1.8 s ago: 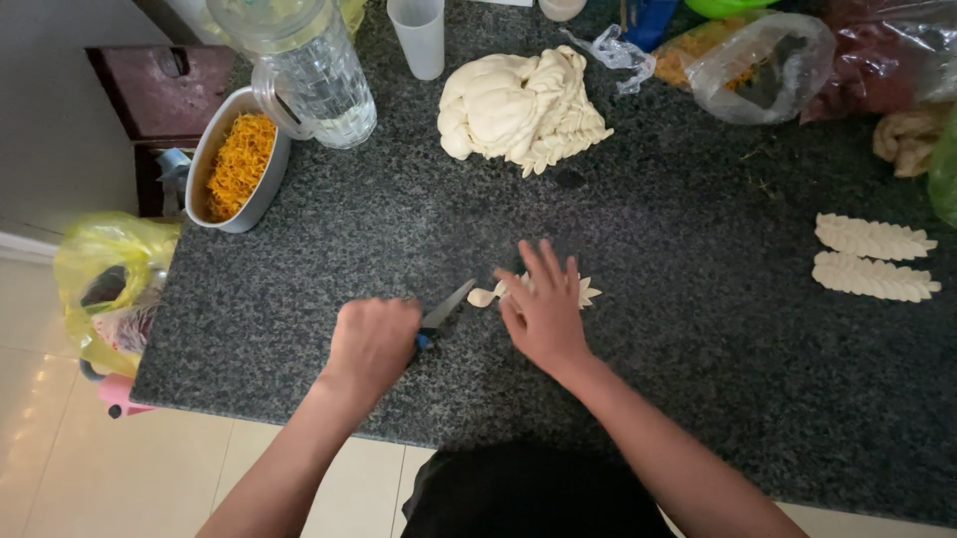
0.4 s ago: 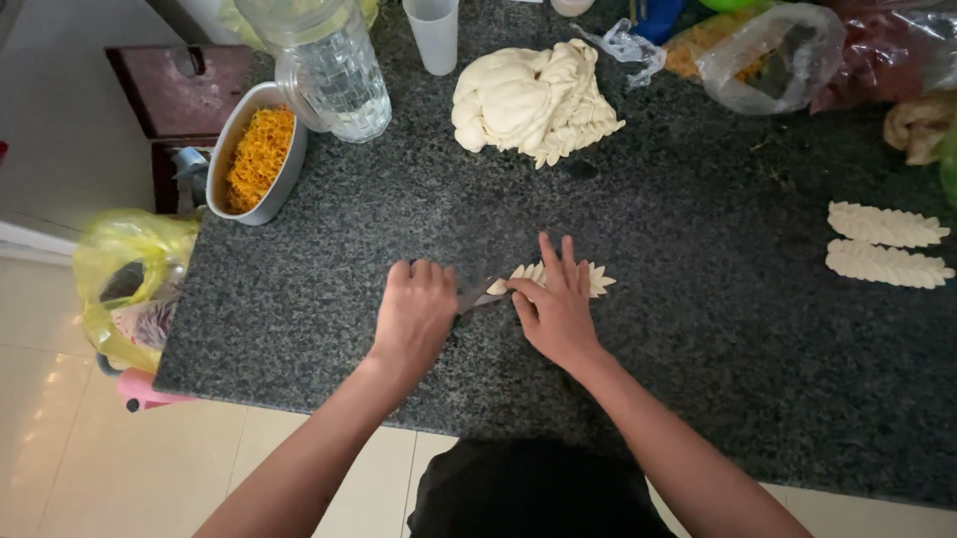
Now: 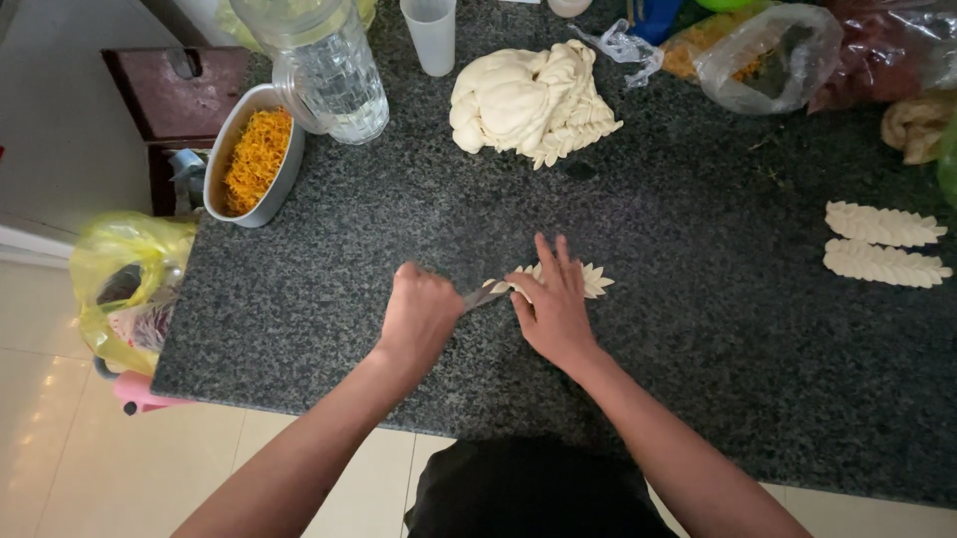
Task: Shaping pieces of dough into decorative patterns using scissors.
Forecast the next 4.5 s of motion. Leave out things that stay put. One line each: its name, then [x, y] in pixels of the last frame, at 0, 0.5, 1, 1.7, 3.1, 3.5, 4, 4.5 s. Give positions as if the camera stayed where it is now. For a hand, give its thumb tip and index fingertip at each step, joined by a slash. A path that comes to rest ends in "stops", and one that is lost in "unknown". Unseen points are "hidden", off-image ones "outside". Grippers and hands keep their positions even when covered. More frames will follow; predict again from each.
scissors with blue and black handles: [465, 303] [466, 310] [470, 319] [439, 307] [442, 310] [433, 315] [424, 325] [439, 313]
left hand: [431, 302]/[435, 311] [423, 311]/[421, 337] [429, 323]/[438, 339] [416, 306]/[417, 282] [404, 309]/[416, 325] [394, 320]/[403, 334] [391, 327]/[394, 335] [419, 314]/[418, 288]
right hand: [515, 290]/[508, 277] [509, 293]/[513, 287] [520, 292]/[526, 291] [516, 286]/[513, 283] [508, 277]/[511, 269] [506, 286]/[499, 264] [506, 302]/[504, 270] [508, 296]/[501, 281]

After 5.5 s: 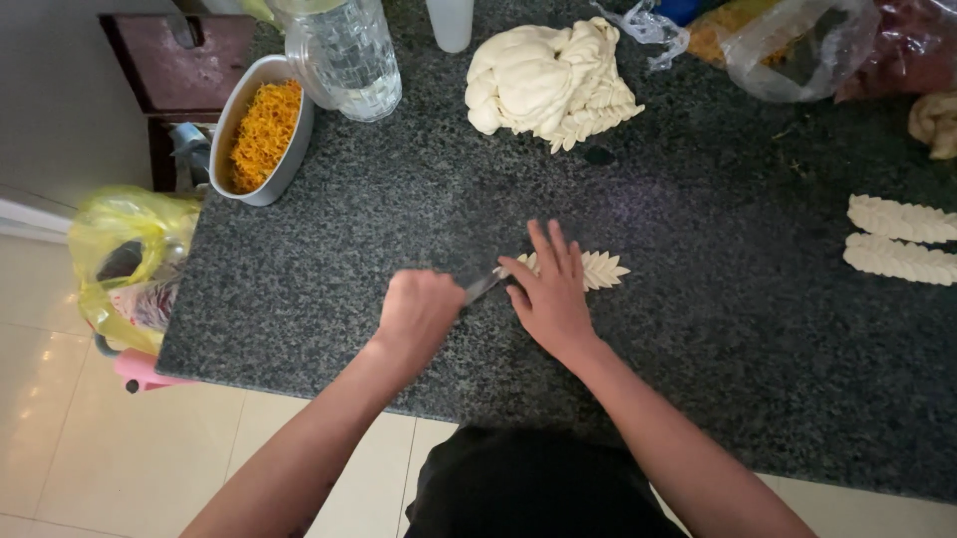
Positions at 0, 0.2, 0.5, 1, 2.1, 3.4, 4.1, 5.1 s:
scissors with blue and black handles: [470, 293] [472, 298] [470, 305] [460, 309] [472, 311] [462, 298] [439, 309] [435, 312]
left hand: [430, 294]/[439, 310] [435, 299]/[445, 318] [429, 309]/[438, 325] [417, 310]/[427, 327] [431, 311]/[438, 325] [426, 300]/[434, 311] [405, 312]/[412, 319] [401, 328]/[403, 317]
right hand: [510, 283]/[503, 262] [510, 281]/[502, 269] [521, 282]/[521, 279] [511, 287]/[528, 293] [525, 284]/[541, 288] [500, 283]/[505, 267] [513, 260]/[511, 248] [512, 270]/[523, 274]

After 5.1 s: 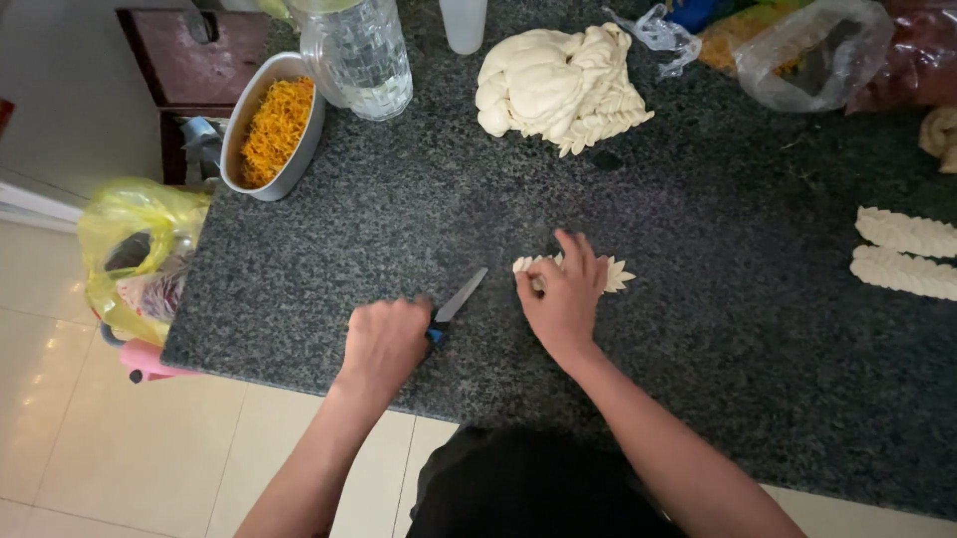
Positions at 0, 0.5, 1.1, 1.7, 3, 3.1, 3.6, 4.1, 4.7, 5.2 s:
scissors with blue and black handles: [443, 314] [431, 306] [413, 293] [404, 280] [444, 289] stops
leaf-patterned dough piece: [573, 273] [570, 275] [562, 276] [560, 278] [561, 279] [560, 277] [560, 271] [562, 270] [706, 303] [851, 328]
left hand: [407, 329]/[410, 318] [395, 323]/[405, 308] [403, 342]/[377, 291] [394, 318]/[374, 307] [537, 282]/[519, 281] [539, 282]/[520, 273] [564, 261]/[514, 229] [562, 266]/[537, 241] [732, 297]/[697, 262] [836, 327]/[808, 286]
right hand: [520, 273]/[531, 278] [534, 268]/[557, 248] [537, 268]/[583, 230] [549, 268]/[584, 228] [696, 281]/[694, 257] [693, 281]/[690, 260] [694, 288]/[679, 274] [698, 293]/[678, 282] [785, 289]/[731, 292] [918, 342]/[899, 325]

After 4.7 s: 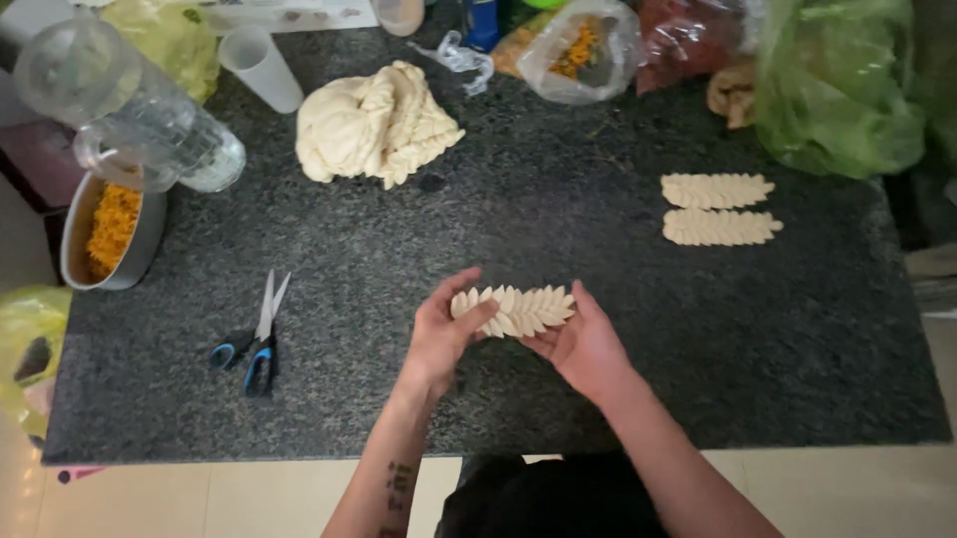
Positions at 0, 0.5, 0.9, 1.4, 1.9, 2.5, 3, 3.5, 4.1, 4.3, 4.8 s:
leaf-patterned dough piece: [513, 311] [662, 300] [702, 280] [688, 280] [688, 282] [703, 280] [713, 276] stops
left hand: [496, 307]/[478, 277] [646, 304]/[620, 270] [693, 280]/[662, 247] [682, 279]/[653, 248] [676, 285]/[657, 244] [666, 280]/[655, 251] [685, 307]/[689, 283] [660, 327]/[659, 284] [416, 346]/[397, 321] [369, 337]/[352, 312] [364, 174]/[321, 127]
right hand: [580, 281]/[540, 294] [709, 303]/[699, 289] [748, 276]/[748, 266] [729, 275]/[731, 269] [734, 281]/[733, 264] [768, 283]/[768, 258] [740, 304]/[735, 278] [731, 305]/[739, 269] [547, 297]/[555, 260] [471, 296]/[481, 260] [400, 285]/[417, 249]

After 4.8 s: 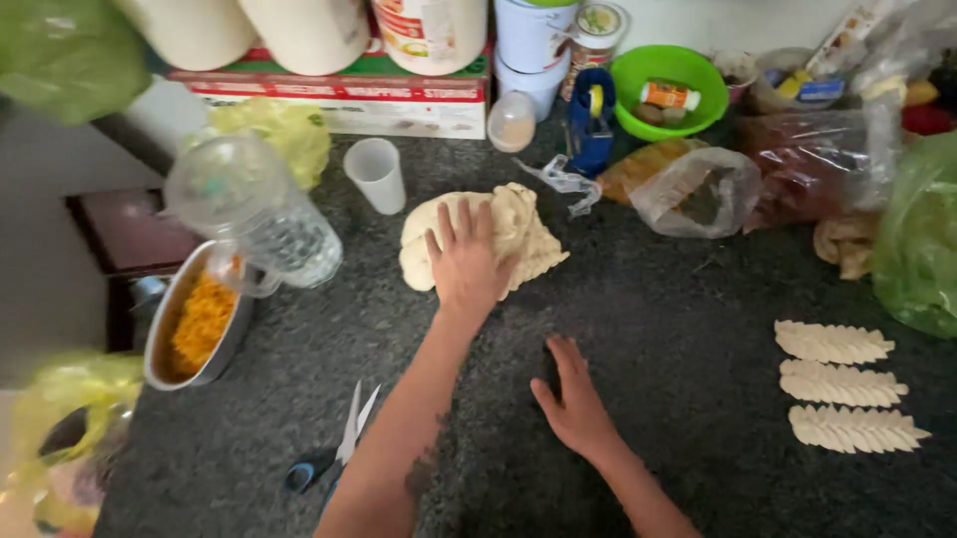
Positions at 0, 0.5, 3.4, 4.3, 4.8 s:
left hand: [513, 256]/[482, 204] [452, 209]/[444, 206] outside [533, 407]/[518, 376] [538, 455]/[522, 401]
right hand: [531, 381]/[546, 340] [530, 254]/[528, 202] [541, 408]/[561, 365] [531, 401]/[533, 360] [533, 447]/[539, 398]

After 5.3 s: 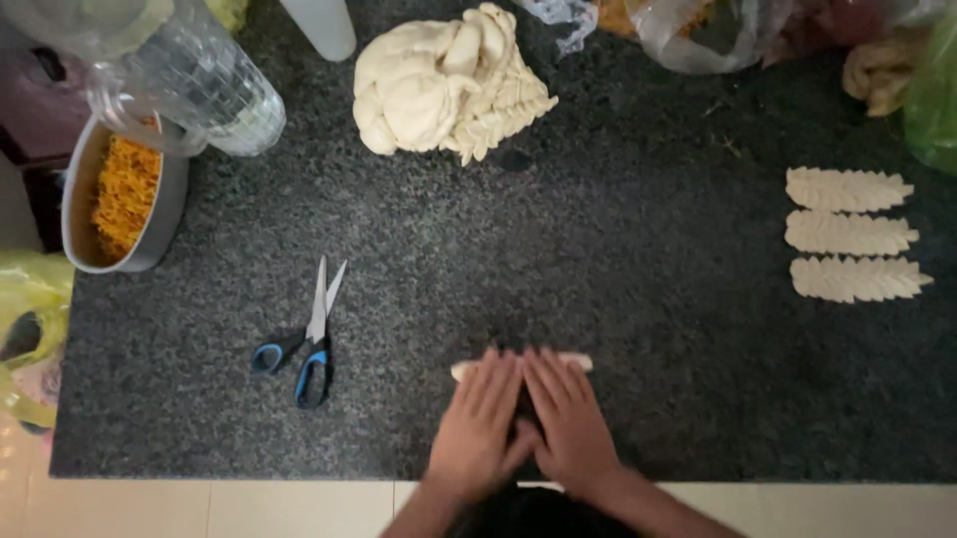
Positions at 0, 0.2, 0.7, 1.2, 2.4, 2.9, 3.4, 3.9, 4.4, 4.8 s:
scissors with blue and black handles: [316, 332] [316, 332] [316, 332] [316, 332] [316, 332] [316, 332] [313, 335] [340, 321] [333, 319] [445, 319]
smooth dough log: [522, 366] [523, 359] [526, 340] [526, 350] [493, 289] [493, 296] stops
left hand: [531, 419]/[516, 357] [521, 307]/[509, 254] [502, 381]/[496, 332] [492, 378]/[488, 355] [441, 321]/[446, 294] [384, 339]/[380, 302] [310, 381]/[283, 339] [318, 369]/[304, 319] [332, 359]/[309, 329] [423, 333]/[422, 302]
right hand: [520, 410]/[521, 354] [517, 302]/[532, 250] [544, 373]/[565, 314] [558, 361]/[558, 340] [543, 309]/[543, 282] [548, 306]/[544, 281] [560, 302]/[557, 281] [592, 262]/[575, 254] [586, 270]/[574, 258] [574, 281]/[571, 270]

